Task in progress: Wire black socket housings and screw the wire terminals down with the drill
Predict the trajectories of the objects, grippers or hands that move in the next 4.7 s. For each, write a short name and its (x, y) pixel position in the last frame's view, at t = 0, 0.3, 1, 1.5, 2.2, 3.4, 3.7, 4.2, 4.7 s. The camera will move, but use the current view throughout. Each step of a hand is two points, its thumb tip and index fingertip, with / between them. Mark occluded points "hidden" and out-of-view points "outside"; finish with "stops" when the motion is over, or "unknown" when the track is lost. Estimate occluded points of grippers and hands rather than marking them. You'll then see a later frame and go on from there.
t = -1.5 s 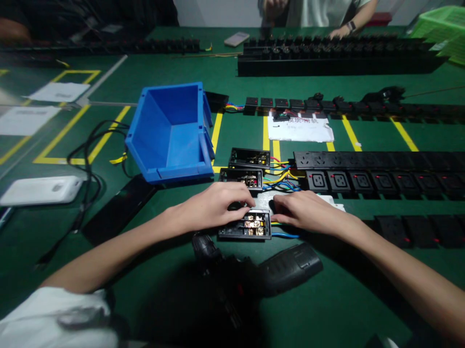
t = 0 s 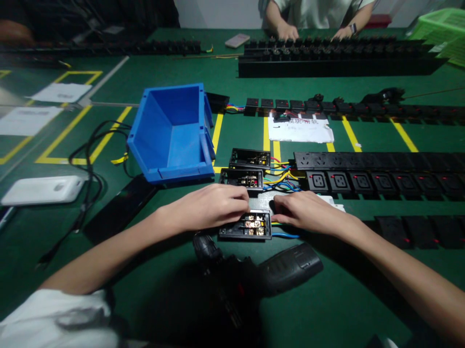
left hand: (245, 214)/(247, 215) (244, 206)/(249, 206) (240, 200)/(249, 204) (242, 196)/(250, 194) (252, 215)/(257, 215) (249, 215)/(253, 217) (251, 214)/(254, 215) (253, 226)/(264, 235) (256, 223)/(266, 227)

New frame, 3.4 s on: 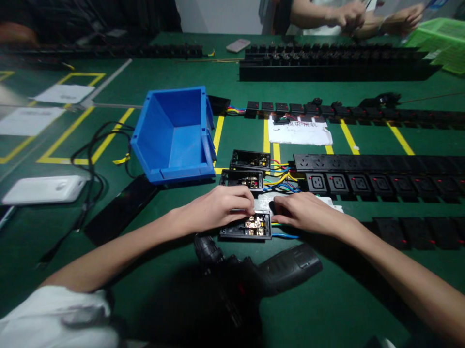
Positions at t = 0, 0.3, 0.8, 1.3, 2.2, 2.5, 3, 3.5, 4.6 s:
left hand: (249, 215)/(253, 217) (251, 214)/(255, 215) (254, 225)/(265, 235) (257, 223)/(266, 226) (255, 221)/(262, 220) (253, 217)/(261, 217) (253, 216)/(260, 218) (259, 215)/(256, 216) (267, 217)/(264, 219)

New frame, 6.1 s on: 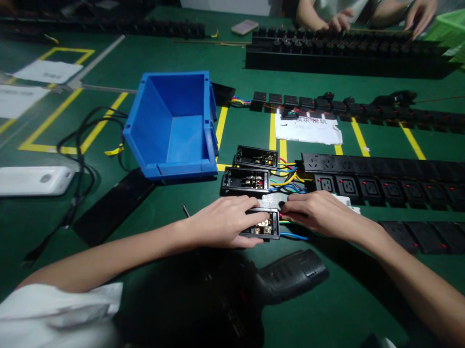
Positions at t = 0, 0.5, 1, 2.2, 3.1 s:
right hand: (285, 216)/(287, 217) (285, 216)/(289, 218) (285, 216)/(293, 216) (286, 216)/(290, 215) (257, 293)/(228, 269)

